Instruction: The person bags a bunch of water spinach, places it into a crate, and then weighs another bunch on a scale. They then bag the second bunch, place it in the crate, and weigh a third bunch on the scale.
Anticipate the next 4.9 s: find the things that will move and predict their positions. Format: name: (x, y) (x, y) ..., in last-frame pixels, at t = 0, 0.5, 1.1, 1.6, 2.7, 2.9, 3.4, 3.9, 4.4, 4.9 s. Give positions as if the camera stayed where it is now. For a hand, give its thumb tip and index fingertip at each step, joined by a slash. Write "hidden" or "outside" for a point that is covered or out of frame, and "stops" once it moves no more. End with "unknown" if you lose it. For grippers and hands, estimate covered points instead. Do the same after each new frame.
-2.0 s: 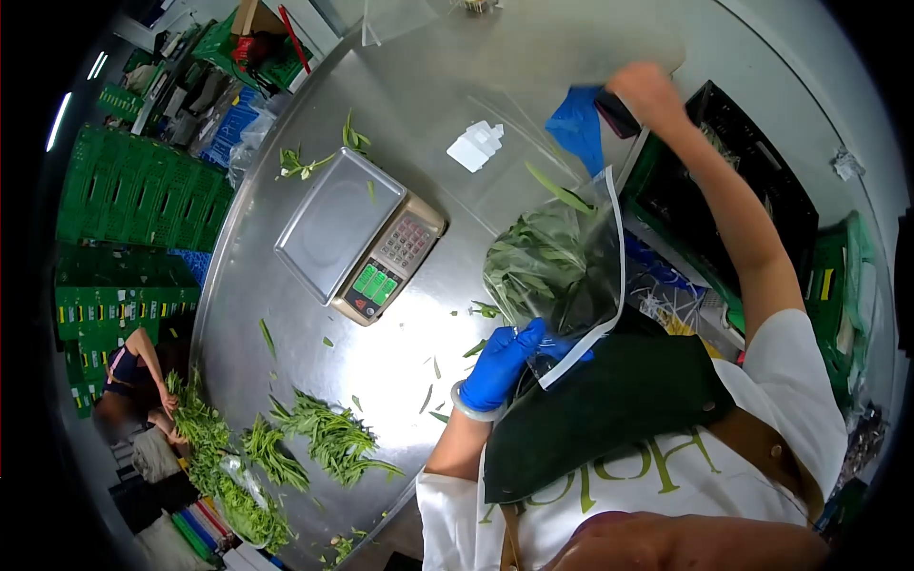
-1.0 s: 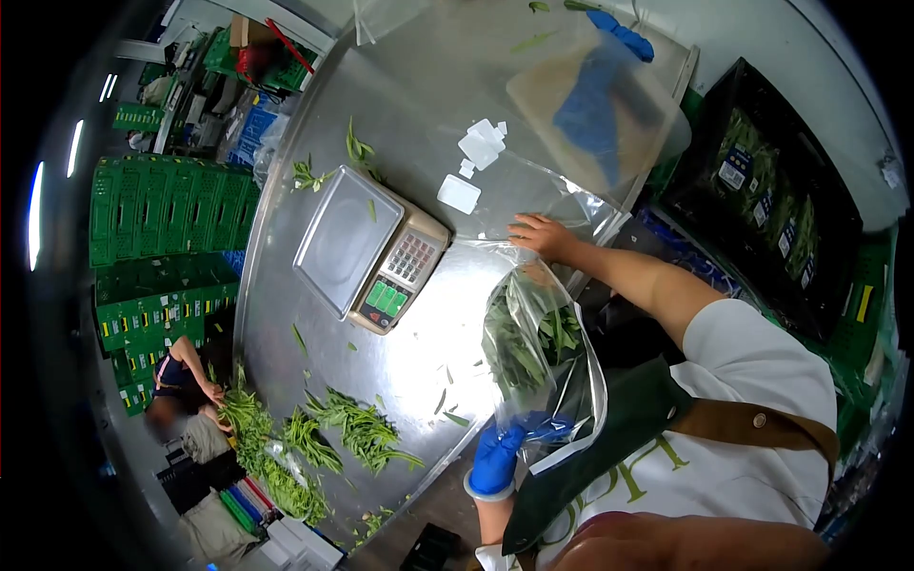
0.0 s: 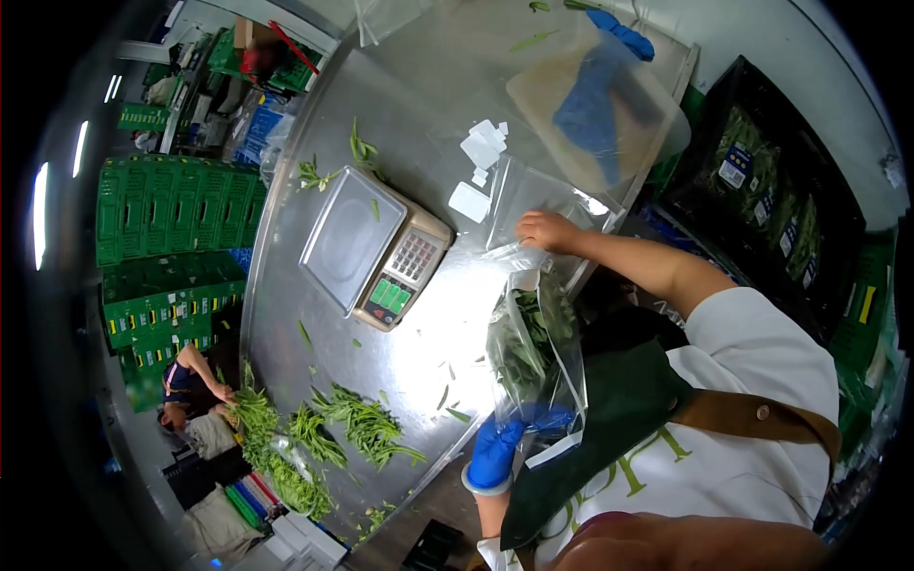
clear bag of water spinach: (533, 340) (527, 343) (495, 265) (557, 264) (557, 269) (558, 268) (555, 268) (544, 268) (530, 261) (640, 216)
stack of empty clear plastic bags: (546, 178) (559, 153) stops
left hand: (509, 423)/(528, 406) (506, 421)/(524, 406) (500, 393)/(526, 379) (587, 362)/(597, 352) (567, 354)/(559, 336) (560, 353)/(568, 335) (527, 315)/(541, 327) (520, 313)/(522, 319) (501, 288)/(492, 275) (597, 275)/(589, 247)
right hand: (527, 249)/(522, 237) (551, 302)/(503, 280) (613, 276)/(599, 274) (652, 311)/(641, 304) (649, 293)/(633, 288) (636, 285)/(631, 280) (624, 249)/(624, 251) (574, 225)/(576, 209) (574, 300)/(564, 292) (679, 128)/(662, 123)

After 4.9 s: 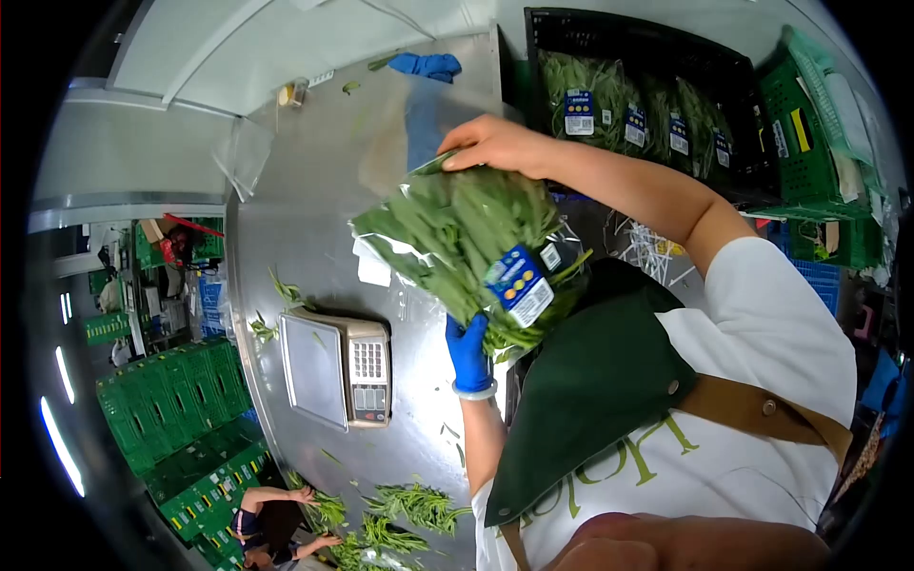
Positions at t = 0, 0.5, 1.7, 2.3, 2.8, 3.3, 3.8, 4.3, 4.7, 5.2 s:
clear bag of water spinach: (474, 250) (580, 132) hidden hidden hidden hidden hidden hidden hidden hidden
bunch of water spinach: (417, 507) (417, 507) (417, 507) (409, 514) (409, 533) (417, 520) (414, 527) (395, 533) stops
left hand: (474, 317)/(462, 294) (566, 196)/(559, 180) (487, 486)/(484, 479) (448, 510)/(447, 510) (423, 524)/(421, 518) (440, 510)/(434, 504) (443, 522)/(439, 515) (455, 519)/(461, 516) (419, 523)/(422, 523) (418, 528)/(419, 525)
right hand: (449, 158)/(441, 160) (630, 180)/(614, 156) (467, 418)/(460, 412) (415, 494)/(405, 486) (421, 524)/(418, 517) (428, 510)/(427, 503) (416, 517)/(417, 512) (405, 524)/(409, 520) stops

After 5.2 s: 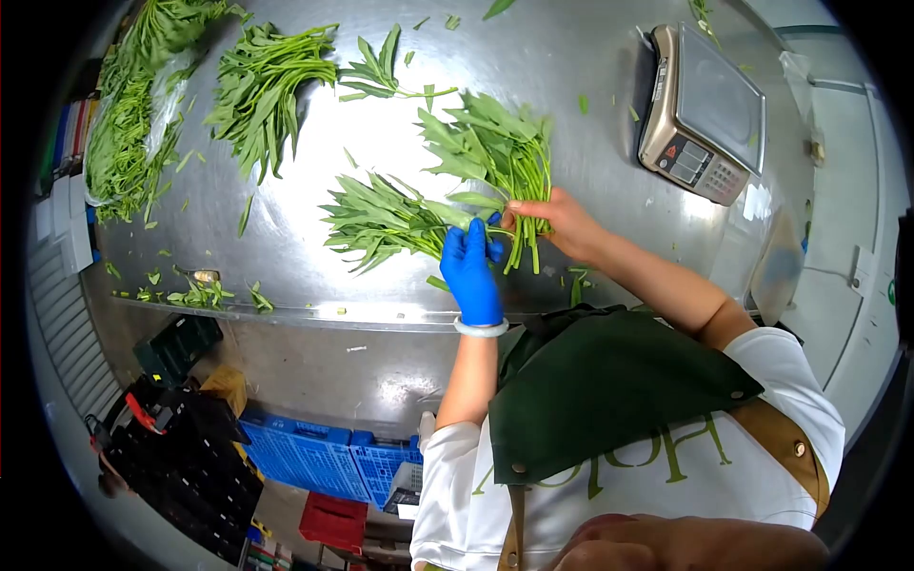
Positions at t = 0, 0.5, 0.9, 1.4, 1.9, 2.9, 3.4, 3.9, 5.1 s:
bunch of water spinach: (486, 178) (489, 180) (490, 170) (427, 176) (437, 181) (419, 190) (432, 172) (430, 189) (415, 223)
left hand: (480, 223)/(486, 223) (482, 223)/(489, 215) (402, 238)/(405, 228) (427, 270)/(423, 260) (446, 254)/(450, 237) (464, 240)/(458, 235) (436, 245)/(432, 233) (450, 244)/(457, 231) (445, 265)/(445, 236)
right hand: (513, 206)/(507, 211) (514, 224)/(510, 217) (514, 223)/(513, 222) (460, 226)/(461, 210) (506, 170)/(512, 158) (465, 202)/(470, 185) (533, 136)/(542, 127) (483, 233)/(476, 220) (462, 248)/(461, 235)

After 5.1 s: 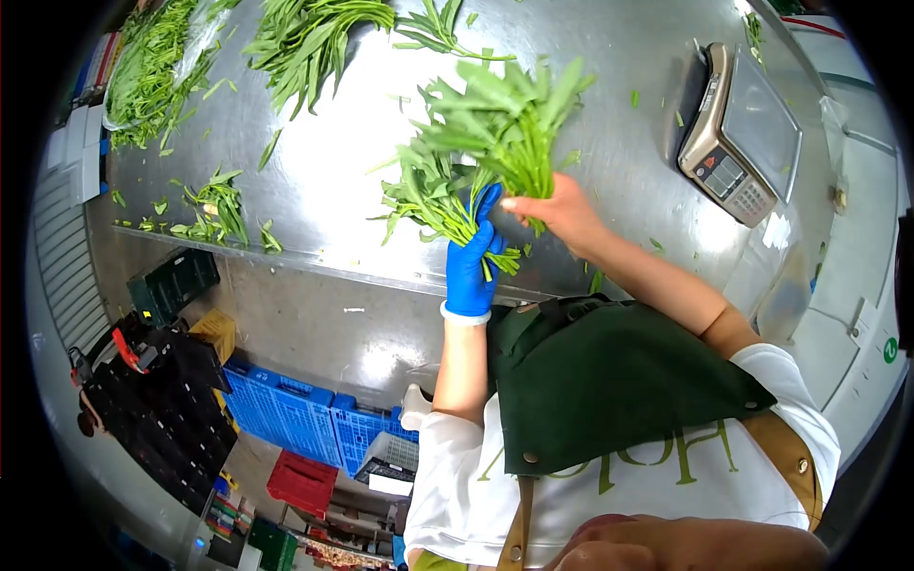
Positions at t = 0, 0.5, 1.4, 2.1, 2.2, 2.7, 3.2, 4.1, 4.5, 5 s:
bunch of water spinach: (486, 160) (474, 189) (470, 220) (292, 211) (263, 198) (294, 56) (363, 63) (726, 125) (830, 133) (827, 175)
bunch of water spinach: (311, 40) (311, 40) (311, 40) (311, 40) (311, 40) (311, 40) (382, 42) (466, 71) stops
large bunch of water spinach: hidden hidden hidden outside outside outside outside (809, 155) (851, 261) (834, 252)
left hand: (486, 223)/(486, 196) (489, 229)/(493, 215) (512, 244)/(519, 219) (329, 212)/(317, 195) (309, 192)/(298, 180) (344, 31)/(344, 27) (446, 65)/(440, 56) (683, 165)/(678, 161) (797, 155)/(793, 149) (790, 155)/(784, 136)
right hand: (509, 208)/(508, 196) (519, 228)/(514, 220) (517, 271)/(517, 268) (429, 111)/(422, 102) (400, 145)/(383, 135) outside (470, 36)/(471, 9) (781, 198)/(782, 180) (819, 279)/(817, 267) (810, 280)/(812, 265)

